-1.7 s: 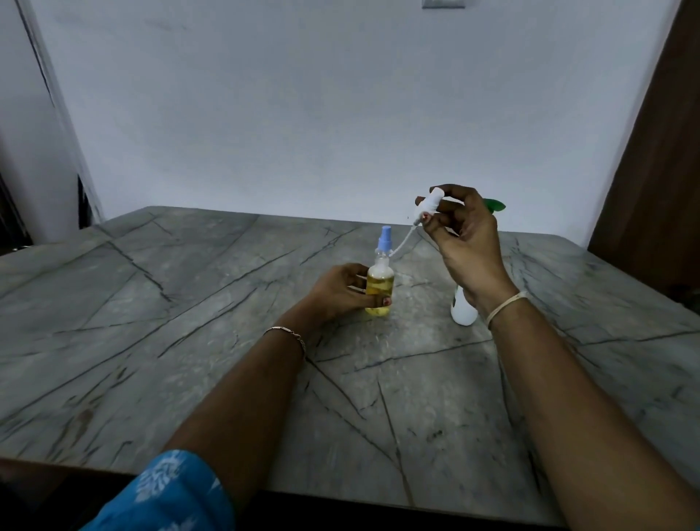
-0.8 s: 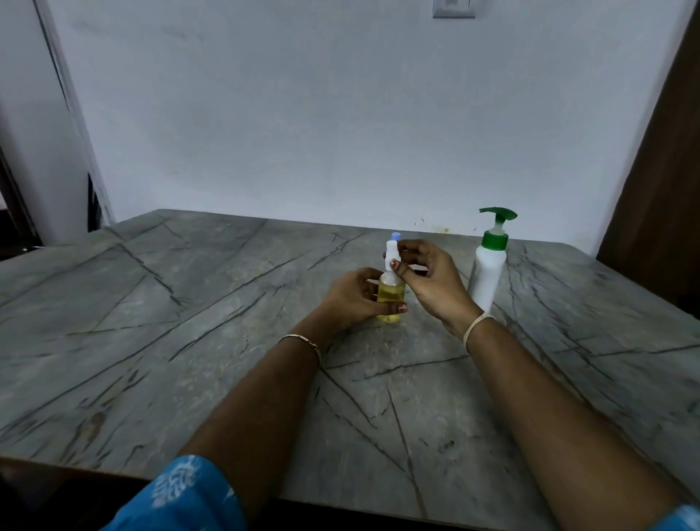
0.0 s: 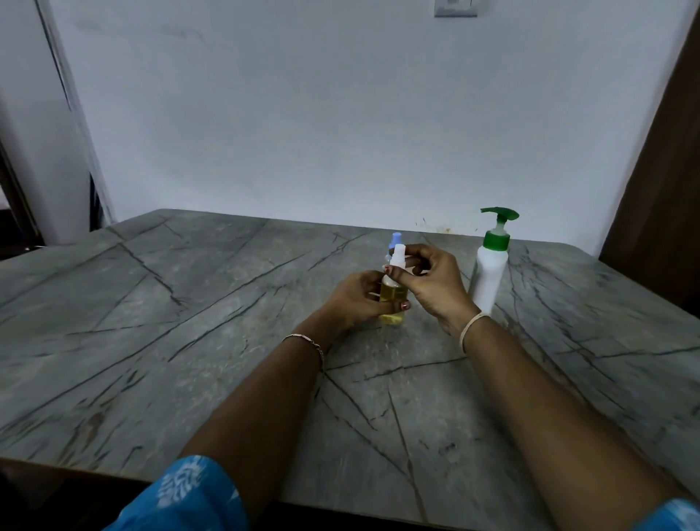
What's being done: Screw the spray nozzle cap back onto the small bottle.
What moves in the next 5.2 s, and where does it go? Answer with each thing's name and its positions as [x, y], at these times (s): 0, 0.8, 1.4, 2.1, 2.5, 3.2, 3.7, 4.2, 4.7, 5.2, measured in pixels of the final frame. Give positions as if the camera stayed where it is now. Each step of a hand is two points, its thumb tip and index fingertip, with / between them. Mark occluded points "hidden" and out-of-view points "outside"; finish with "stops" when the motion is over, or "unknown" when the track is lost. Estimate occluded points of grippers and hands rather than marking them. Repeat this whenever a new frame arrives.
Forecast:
small bottle of yellow liquid: [394, 298] [395, 297] [393, 299] [393, 298] [394, 298] [393, 299] [394, 298] [395, 302] [410, 316] [405, 317]
left hand: [405, 307]/[396, 285] [408, 308]/[399, 285] [406, 308]/[397, 285] [408, 307]/[397, 279] [408, 308]/[399, 283] [409, 308]/[400, 285] [409, 305]/[400, 285] [407, 310]/[404, 295] [409, 330]/[421, 312] [411, 324]/[414, 303]
right hand: [386, 268]/[393, 250] [392, 261]/[399, 250] [395, 259]/[393, 249] [428, 246]/[414, 246] [402, 257]/[397, 249] [394, 270]/[393, 255] [389, 267]/[397, 258] [391, 269]/[397, 259] [388, 225]/[395, 255] [403, 216]/[394, 252]

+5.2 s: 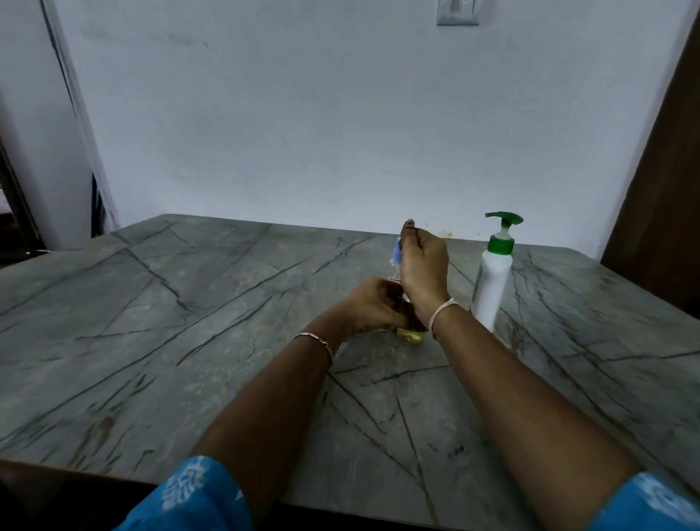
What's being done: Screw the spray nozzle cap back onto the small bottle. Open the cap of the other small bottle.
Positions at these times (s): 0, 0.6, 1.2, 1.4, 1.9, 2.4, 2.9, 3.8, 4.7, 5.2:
small bottle of yellow liquid: [411, 321] [383, 304] [347, 282] [346, 281] [342, 278] [343, 271] [342, 280] stops
white spray nozzle cap: hidden [388, 267] [348, 249] stops
small clear bottle: [395, 274] [395, 274] [395, 274] [398, 278] [395, 279] [403, 296] [401, 307] [431, 317] [408, 308] [407, 308]
blue spray nozzle cap: [397, 253] [397, 253] [397, 253] [400, 248] [396, 249] [406, 264] [404, 271] hidden [414, 268] [416, 268]
left hand: [417, 328]/[420, 307] [395, 313]/[389, 289] [368, 285]/[345, 267] [367, 284]/[342, 266] [362, 285]/[334, 261] [357, 268]/[331, 237] [419, 302]/[400, 285] [434, 320]/[433, 309] [425, 308]/[414, 292] [420, 310]/[405, 284]
right hand: [410, 221]/[401, 257] [437, 233]/[420, 254] [398, 276]/[418, 260] [386, 283]/[412, 260] [381, 283]/[394, 266] [389, 300]/[398, 279] [388, 319]/[399, 292] [430, 224]/[414, 251] [403, 268]/[417, 260] [398, 272]/[415, 256]

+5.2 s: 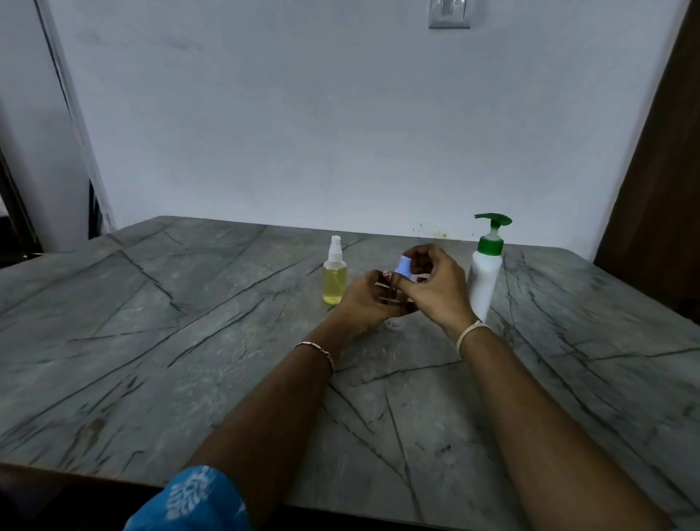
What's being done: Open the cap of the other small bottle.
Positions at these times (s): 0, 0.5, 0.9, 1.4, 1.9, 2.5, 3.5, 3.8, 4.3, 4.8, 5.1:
small clear bottle: [395, 308] [394, 307] [395, 308] [383, 300] [298, 283] [289, 283] [294, 261] [302, 261] [309, 261] [317, 265] [316, 268]
blue spray nozzle cap: [404, 268] [403, 268] [401, 269] [436, 242] [398, 276] [358, 300] [353, 302] stops
left hand: [411, 310]/[396, 284] [407, 311]/[394, 289] [408, 310]/[393, 286] [397, 313]/[386, 289] [316, 288]/[301, 273] [305, 293]/[288, 274] [316, 273]/[299, 261] [323, 270]/[308, 259] [331, 271]/[316, 262] [337, 274]/[324, 263] [336, 278]/[321, 267]
right hand: [388, 273]/[405, 257] [386, 274]/[398, 255] [387, 277]/[393, 256] [417, 236]/[431, 224] [388, 275]/[390, 267] [352, 303]/[363, 285] [345, 310]/[362, 286] [348, 313]/[362, 288] [345, 306]/[356, 294] stops

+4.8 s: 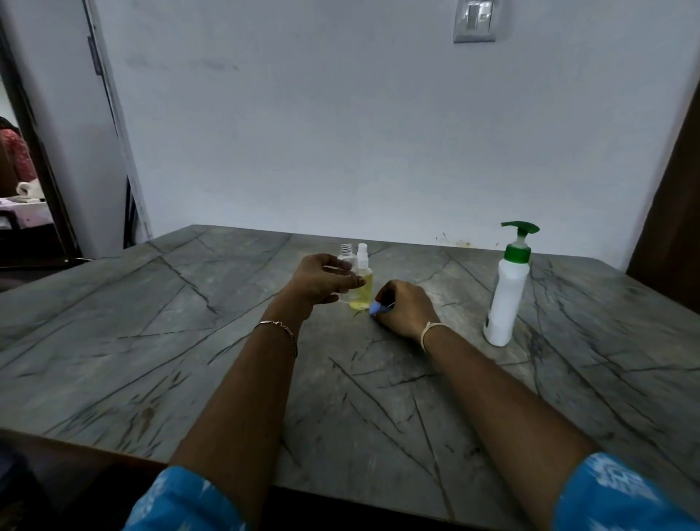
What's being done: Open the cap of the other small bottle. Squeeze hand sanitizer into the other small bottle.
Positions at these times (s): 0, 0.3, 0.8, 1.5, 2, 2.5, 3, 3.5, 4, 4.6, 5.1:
small clear bottle: [346, 272] [345, 275] [355, 284] [432, 313] [441, 305] stops
white sanitizer bottle with green pump: [509, 287] [509, 287] [509, 287] [510, 288] [509, 287] [501, 290] [492, 300] [492, 307] [494, 309] stops
left hand: [365, 281]/[352, 270] [365, 285]/[349, 273] [379, 286]/[362, 273] [458, 330]/[434, 307] [461, 325]/[441, 300] [465, 317]/[443, 292] [463, 312]/[440, 288] [464, 307]/[441, 282] [459, 295]/[440, 279] stops
right hand: [374, 311]/[379, 302] [371, 314]/[381, 297] [396, 315]/[405, 293] [494, 281]/[524, 266] [464, 276]/[540, 221] [473, 277]/[538, 207] [477, 305]/[461, 238] [476, 314]/[456, 264] [475, 311]/[446, 250] [476, 309]/[447, 260] [476, 309]/[447, 261]

